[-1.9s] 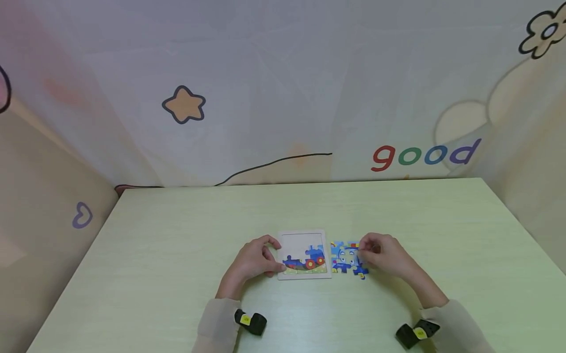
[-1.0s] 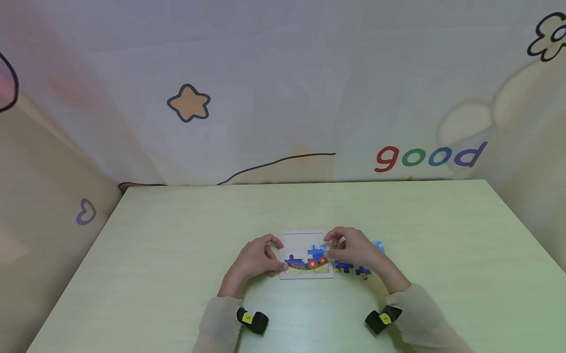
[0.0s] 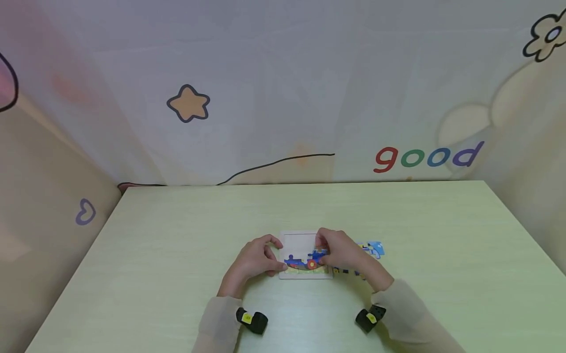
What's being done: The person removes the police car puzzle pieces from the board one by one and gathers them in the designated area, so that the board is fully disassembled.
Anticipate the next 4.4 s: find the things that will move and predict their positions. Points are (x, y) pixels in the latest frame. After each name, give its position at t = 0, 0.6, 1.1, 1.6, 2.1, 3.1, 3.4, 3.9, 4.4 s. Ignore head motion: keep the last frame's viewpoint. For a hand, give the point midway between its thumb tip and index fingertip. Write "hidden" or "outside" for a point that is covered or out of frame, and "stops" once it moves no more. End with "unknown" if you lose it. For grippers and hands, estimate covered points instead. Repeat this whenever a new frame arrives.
blue sky and car puzzle piece: (318, 254) (319, 251) (316, 250) (353, 246) (379, 263) stops
right hand: (319, 249) (319, 245) (317, 247) (349, 240) (377, 255) (376, 260) (375, 260) (373, 259) (321, 254)

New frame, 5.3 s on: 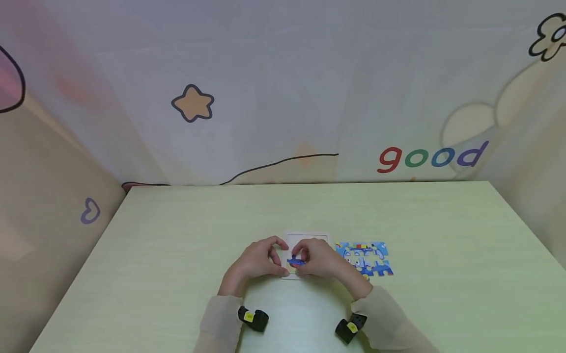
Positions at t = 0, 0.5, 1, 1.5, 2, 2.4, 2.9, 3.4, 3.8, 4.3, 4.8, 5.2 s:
blue and yellow corner puzzle piece: (294, 265) (294, 264) (294, 264) (294, 265) (295, 266) (311, 255) (344, 272) (348, 284) stops
right hand: (297, 257) (296, 257) (297, 258) (297, 259) (298, 260) (311, 250) (343, 264) (347, 274) (346, 275) (340, 270) (314, 258) (313, 260)

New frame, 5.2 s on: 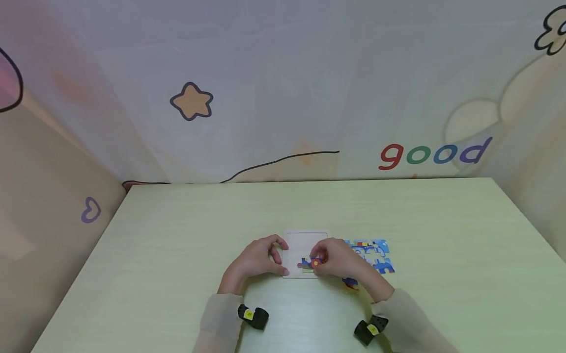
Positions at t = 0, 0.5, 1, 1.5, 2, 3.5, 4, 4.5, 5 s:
blue and red wheel edge puzzle piece: (310, 264) (309, 264) (309, 264) (308, 264) (309, 264) (323, 254) (364, 273) (373, 283) (373, 285)
right hand: (313, 258) (314, 259) (314, 259) (313, 259) (313, 259) (325, 249) (361, 263) (370, 277) (369, 280)

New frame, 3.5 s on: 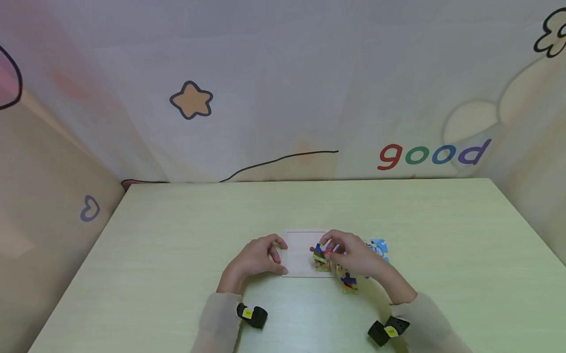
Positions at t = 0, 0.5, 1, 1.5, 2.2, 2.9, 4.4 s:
blue and red wheel edge puzzle piece: (322, 254) (362, 272) (371, 283) (371, 284) (370, 287) stops
right hand: (324, 248) (360, 263) (369, 276) (367, 279) (368, 282) (367, 279) (324, 258)

